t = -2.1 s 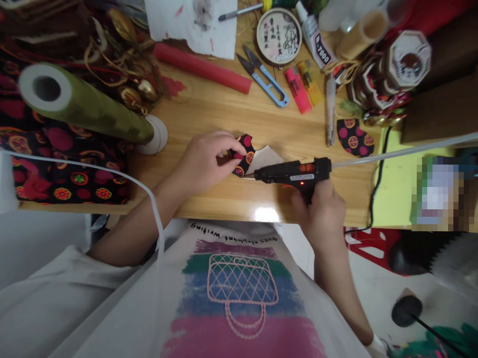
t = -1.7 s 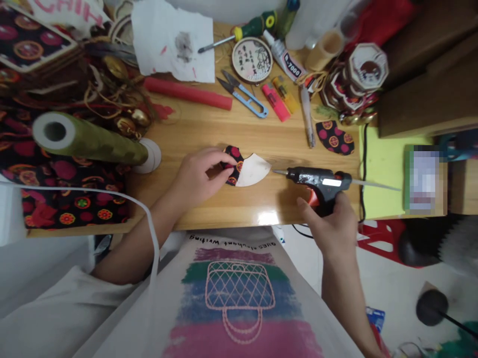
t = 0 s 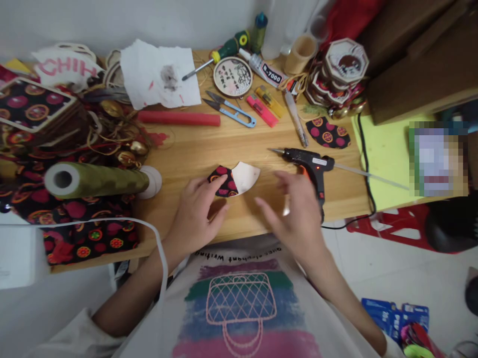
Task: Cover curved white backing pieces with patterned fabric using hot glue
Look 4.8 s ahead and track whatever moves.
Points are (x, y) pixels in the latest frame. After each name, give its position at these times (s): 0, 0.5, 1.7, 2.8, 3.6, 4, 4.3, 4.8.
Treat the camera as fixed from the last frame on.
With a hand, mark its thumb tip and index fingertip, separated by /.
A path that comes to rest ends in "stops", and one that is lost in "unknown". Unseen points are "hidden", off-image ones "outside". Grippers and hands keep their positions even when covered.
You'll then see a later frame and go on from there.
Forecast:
left hand: (225, 202)/(231, 176) (223, 202)/(228, 175) (237, 226)/(237, 184) (227, 226)/(233, 189) (229, 227)/(234, 189) (240, 225)/(239, 186) (240, 226)/(239, 194) (241, 227)/(238, 191)
right hand: (260, 196)/(272, 173) (241, 181)/(245, 176) (252, 182)/(253, 180) stops

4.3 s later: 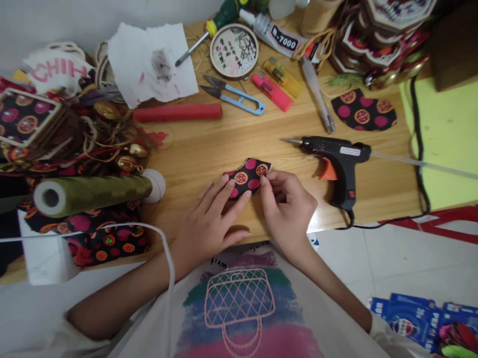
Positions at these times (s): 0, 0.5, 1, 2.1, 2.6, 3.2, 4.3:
left hand: (250, 230)/(248, 195) (251, 232)/(246, 191) (250, 235)/(247, 197) (247, 234)/(248, 197) (244, 237)/(247, 196) (241, 230)/(244, 195) (248, 215)/(241, 173)

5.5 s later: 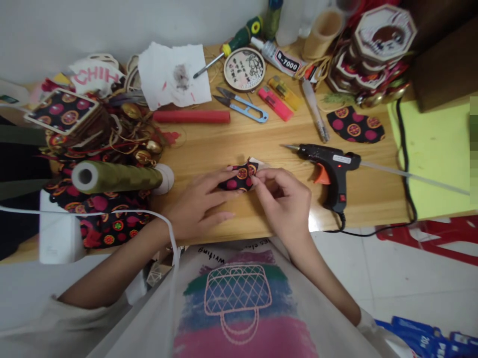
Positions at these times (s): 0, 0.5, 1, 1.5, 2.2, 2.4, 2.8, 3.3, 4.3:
black hot glue gun: (330, 161) (330, 161) (330, 162) (329, 161) (332, 179) (310, 177) (303, 176) stops
left hand: (232, 211)/(243, 195) (224, 176)/(229, 166) (224, 174)/(233, 178) (223, 173)/(233, 178) (228, 176)/(234, 178) (230, 174)/(232, 178) stops
right hand: (256, 180)/(252, 182) (284, 189)/(280, 186) (314, 186)/(335, 182) (306, 175)/(338, 178) (306, 194)/(339, 196) (293, 195)/(320, 201) (293, 194)/(309, 193) (296, 198)/(310, 197) (293, 194)/(311, 194)

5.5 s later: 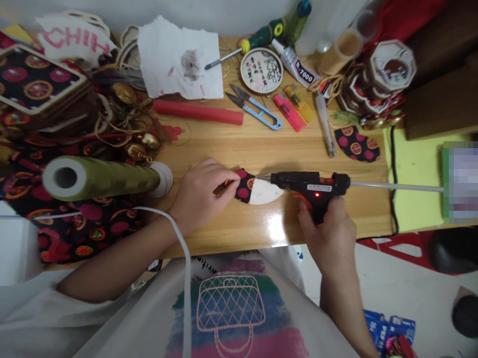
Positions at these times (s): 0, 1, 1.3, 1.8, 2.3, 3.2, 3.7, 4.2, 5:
black hot glue gun: (311, 186) (310, 192) (307, 193) (314, 185) (313, 188) (314, 186) (311, 189) (306, 182) (314, 195)
right hand: (301, 204)/(314, 201) (302, 209)/(315, 208) (299, 208)/(314, 209) (303, 206)/(322, 206) (306, 207)/(318, 201) (300, 203)/(327, 208) (300, 206)/(322, 208) (297, 200)/(318, 205) (293, 213)/(323, 218)

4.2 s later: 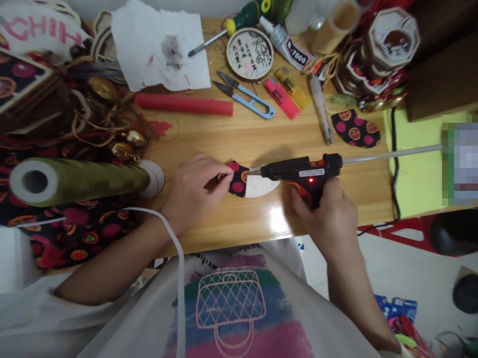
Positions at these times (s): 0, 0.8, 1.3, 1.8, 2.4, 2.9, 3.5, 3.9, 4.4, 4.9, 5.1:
black hot glue gun: (302, 172) (311, 186) (329, 184) (328, 161) stops
left hand: (231, 174)/(233, 180) (236, 178)/(239, 181) (229, 177)/(237, 180) (221, 175)/(228, 176) (242, 219)/(236, 186) (250, 223)/(243, 183) (255, 218)/(245, 177) (245, 209)/(242, 174) (242, 206)/(253, 180) (226, 198)/(234, 196) (227, 197)/(231, 198)
right hand: (294, 192)/(316, 195) (290, 206)/(321, 209) (305, 201)/(331, 209) (308, 188)/(327, 183) (270, 196)/(271, 182) (264, 198)/(266, 180) (259, 205)/(258, 183) (256, 204)/(255, 184) (259, 206)/(258, 185) (228, 199)/(237, 169) (230, 198)/(243, 166)

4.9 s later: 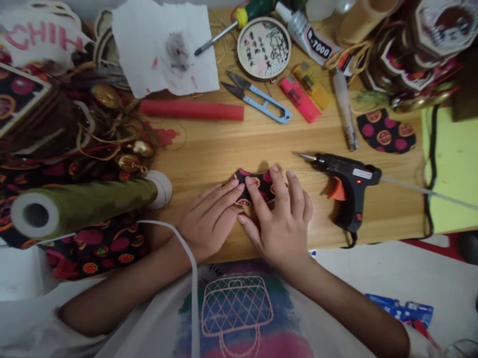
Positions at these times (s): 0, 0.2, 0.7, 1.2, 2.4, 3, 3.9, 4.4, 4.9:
left hand: (235, 212)/(244, 209) (237, 210)/(240, 211) (236, 209)/(241, 210) (239, 205)/(249, 181) (240, 206)/(251, 180) (238, 206)/(249, 181) (245, 212)/(251, 182) (248, 213)/(258, 185) (249, 208)/(255, 180)
right hand: (238, 212)/(247, 180) (239, 210)/(254, 176) (240, 218)/(251, 183) (241, 213)/(254, 180) (240, 212)/(254, 178) (240, 212)/(257, 178) (252, 218)/(259, 191) (253, 218)/(266, 189) (253, 217)/(267, 191)

